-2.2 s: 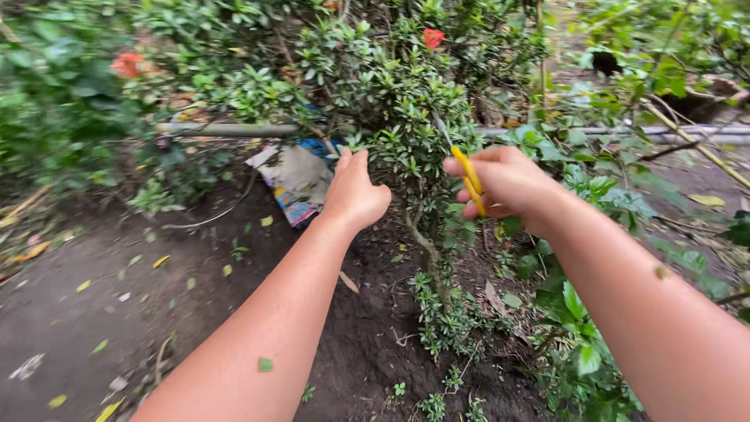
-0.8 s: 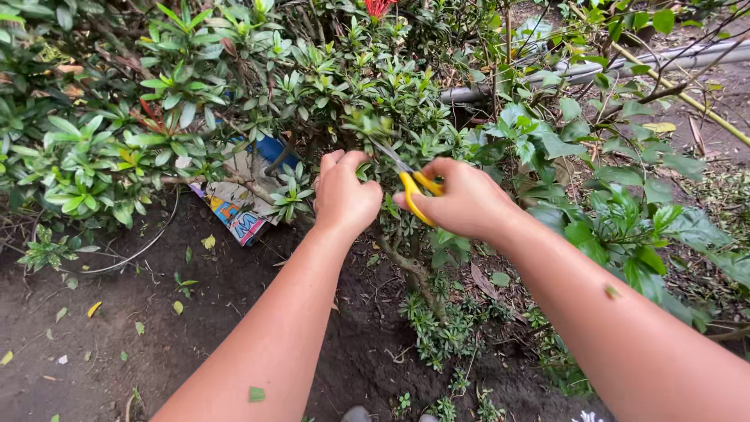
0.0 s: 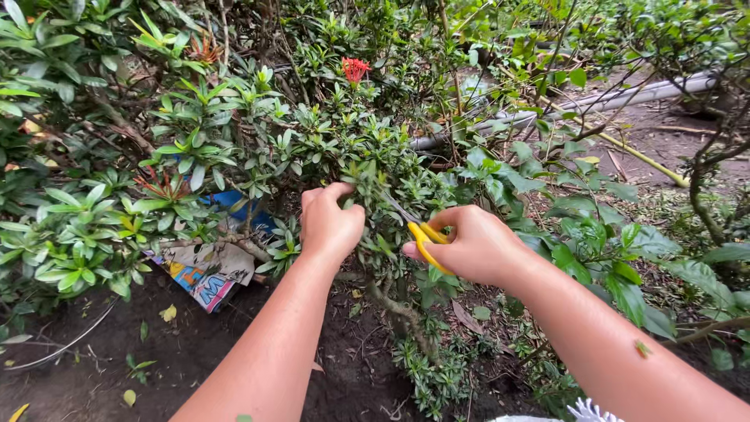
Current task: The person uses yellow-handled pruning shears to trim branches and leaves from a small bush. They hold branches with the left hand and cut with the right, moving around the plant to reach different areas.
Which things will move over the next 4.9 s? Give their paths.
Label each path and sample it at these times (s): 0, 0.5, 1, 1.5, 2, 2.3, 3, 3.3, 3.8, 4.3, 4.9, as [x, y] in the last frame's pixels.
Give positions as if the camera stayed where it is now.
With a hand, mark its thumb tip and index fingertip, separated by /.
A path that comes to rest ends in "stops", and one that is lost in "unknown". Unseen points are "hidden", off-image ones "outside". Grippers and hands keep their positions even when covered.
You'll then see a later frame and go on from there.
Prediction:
yellow-handled scissors: [415, 226] [421, 197] [402, 176] [393, 176] [408, 173] [412, 190] [408, 193] [399, 188] [417, 182] [410, 188] [436, 183]
left hand: [354, 210]/[349, 190] [357, 204]/[353, 199] [351, 186]/[351, 187] [350, 181]/[348, 186] [363, 179]/[361, 182] [351, 181]/[347, 170] [339, 199]/[348, 165] [339, 198]/[348, 163] [347, 190]/[347, 155] [355, 182]/[346, 151] [361, 176]/[361, 149]
right hand: [407, 254]/[431, 234] [424, 225]/[445, 184] [416, 201]/[419, 162] [407, 205]/[406, 171] [413, 209]/[412, 163] [422, 221]/[424, 183] [414, 226]/[417, 193] [396, 225]/[410, 180] [408, 217]/[435, 177] [409, 216]/[429, 185] [430, 211]/[455, 194]

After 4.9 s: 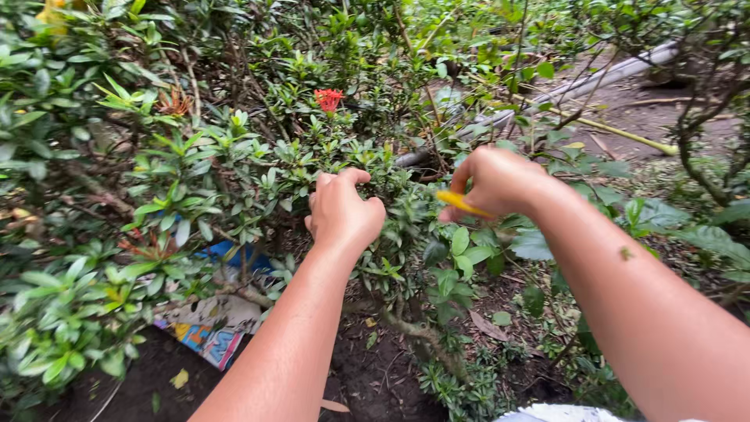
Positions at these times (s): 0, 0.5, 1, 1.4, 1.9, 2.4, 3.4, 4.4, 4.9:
yellow-handled scissors: [448, 198] [455, 182] [447, 195] [426, 150] [402, 154] [412, 152] [408, 164] [385, 189] [385, 212]
left hand: [371, 207]/[364, 180] [374, 217]/[364, 183] [359, 220]/[356, 192] [336, 228]/[323, 185] [323, 222]/[301, 186] [327, 219]/[309, 183] [320, 222]/[307, 194] [321, 220]/[305, 195] [330, 216]/[322, 212]
right hand: [451, 229]/[466, 204] [450, 219]/[468, 194] [453, 233]/[463, 192] [430, 196]/[440, 154] [411, 192]/[415, 148] [399, 181]/[417, 160] [401, 182]/[414, 195] [377, 196]/[394, 218] [400, 255]/[401, 203]

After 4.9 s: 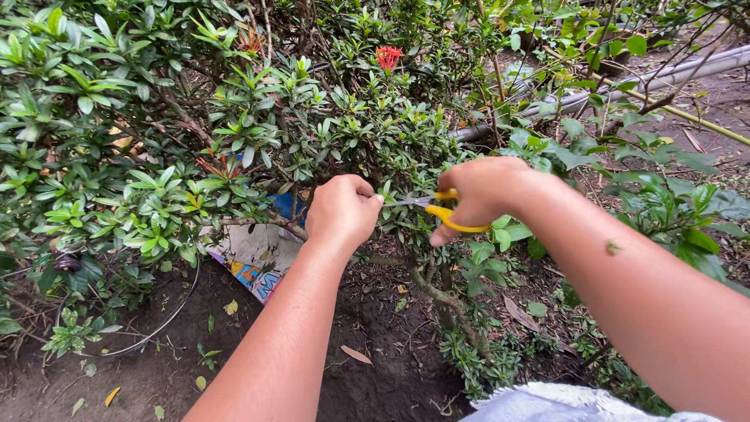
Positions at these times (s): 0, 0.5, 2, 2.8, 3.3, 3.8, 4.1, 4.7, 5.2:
yellow-handled scissors: [431, 204] [438, 207] [439, 222] [425, 199] [394, 212] [407, 222] [423, 201] [433, 257] [421, 241]
left hand: [377, 202]/[370, 197] [345, 205]/[349, 185] [374, 223]/[376, 193] [339, 218]/[336, 191] [348, 215]/[348, 212] [356, 209]/[358, 208] [349, 198]/[354, 187] [390, 235]/[381, 238] [387, 237]/[384, 235]
right hand: [440, 248]/[450, 196] [453, 249]/[447, 186] [451, 264]/[452, 210] [424, 239]/[440, 200] [413, 248]/[429, 207] [410, 250]/[422, 223] [415, 239]/[440, 201] [423, 251]/[446, 293] [405, 250]/[431, 272]

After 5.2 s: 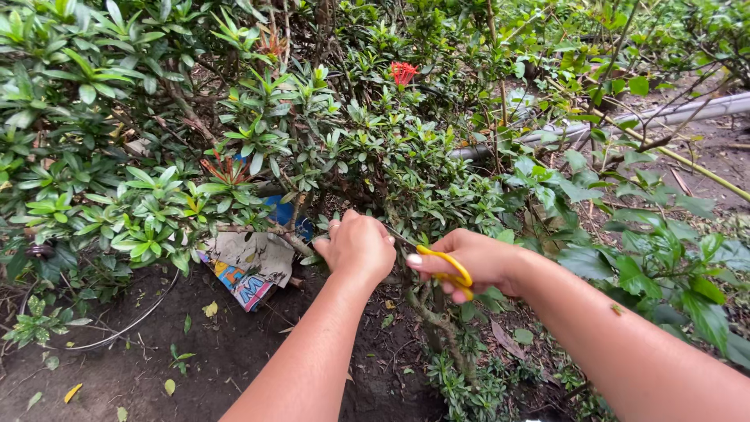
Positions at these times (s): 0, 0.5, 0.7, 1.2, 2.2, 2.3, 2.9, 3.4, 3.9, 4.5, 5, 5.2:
yellow-handled scissors: [427, 252] [435, 228] [426, 243] [421, 231] [413, 223] [408, 225] [457, 188] [475, 199] [488, 202] [497, 210] [489, 207] [519, 177]
left hand: [390, 243]/[387, 241] [383, 238]/[380, 227] [383, 236]/[374, 218] [369, 232]/[373, 224] [370, 222]/[365, 211] [373, 218]/[367, 211] [375, 207]/[375, 176] [411, 203]/[406, 170] [432, 184]/[424, 182] [413, 153]/[401, 169] [423, 188]/[399, 169] [408, 185]/[389, 164]
right hand: [410, 259]/[432, 284] [429, 264]/[467, 238] [436, 265]/[460, 251] [434, 259]/[440, 227] [427, 247]/[428, 219] [432, 241]/[421, 213] [468, 216]/[479, 183] [474, 219]/[493, 193] [491, 230]/[495, 209] [489, 237]/[507, 214] [478, 225]/[494, 204] [507, 199]/[516, 199]

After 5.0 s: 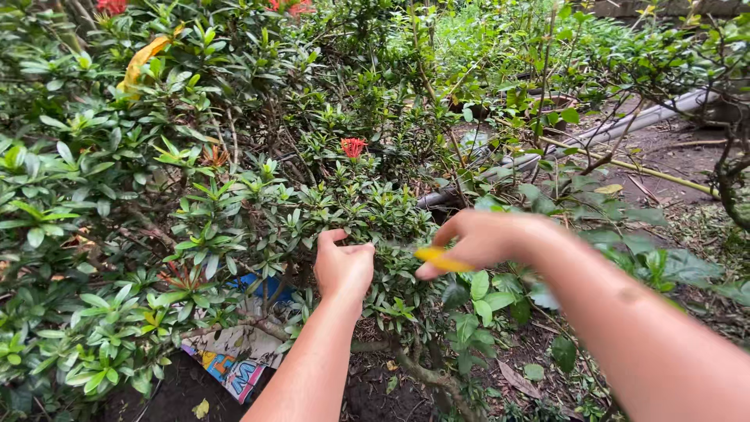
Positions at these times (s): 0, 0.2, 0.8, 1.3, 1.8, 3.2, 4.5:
yellow-handled scissors: [427, 254] [444, 220] [431, 232] [423, 239] [407, 253] [416, 262] [455, 242]
left hand: [367, 249]/[341, 236] [351, 250]/[330, 234] [362, 272]/[327, 257] [362, 274]/[327, 260] [365, 277]/[332, 263] [362, 252]/[327, 242] [377, 265]/[372, 253]
right hand: [418, 277]/[433, 248] [438, 244]/[450, 239] [432, 249]/[440, 251] [426, 262]/[442, 252] [414, 278]/[426, 258] [430, 290]/[433, 261] [456, 268]/[470, 262]

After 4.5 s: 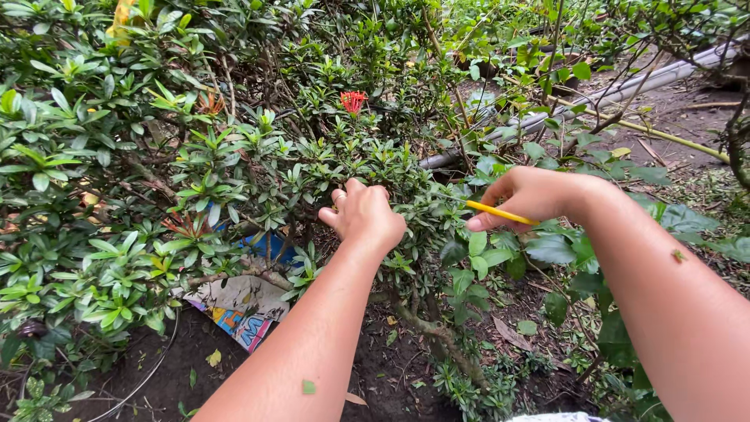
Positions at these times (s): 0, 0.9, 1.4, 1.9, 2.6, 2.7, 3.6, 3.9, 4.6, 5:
yellow-handled scissors: [473, 205] [467, 207] [477, 191] [461, 215] [497, 141] [476, 190] [500, 124] [436, 178] [452, 161] [445, 165]
left hand: [390, 225]/[386, 212] [370, 235]/[377, 218] [383, 239]/[384, 220] [394, 230]/[385, 206] [383, 208]/[367, 194] [380, 204]/[362, 187] [385, 205]/[372, 188] [380, 189]/[358, 163] [385, 203]/[373, 183] [386, 200]/[372, 180]
right hand: [472, 232]/[487, 227] [463, 230]/[480, 220] [472, 210]/[485, 199] [464, 243]/[476, 220] [479, 183]/[496, 151] [472, 220]/[480, 183] [496, 164]/[510, 135] [437, 210]/[453, 179] [446, 188]/[465, 172] [446, 187]/[460, 176]

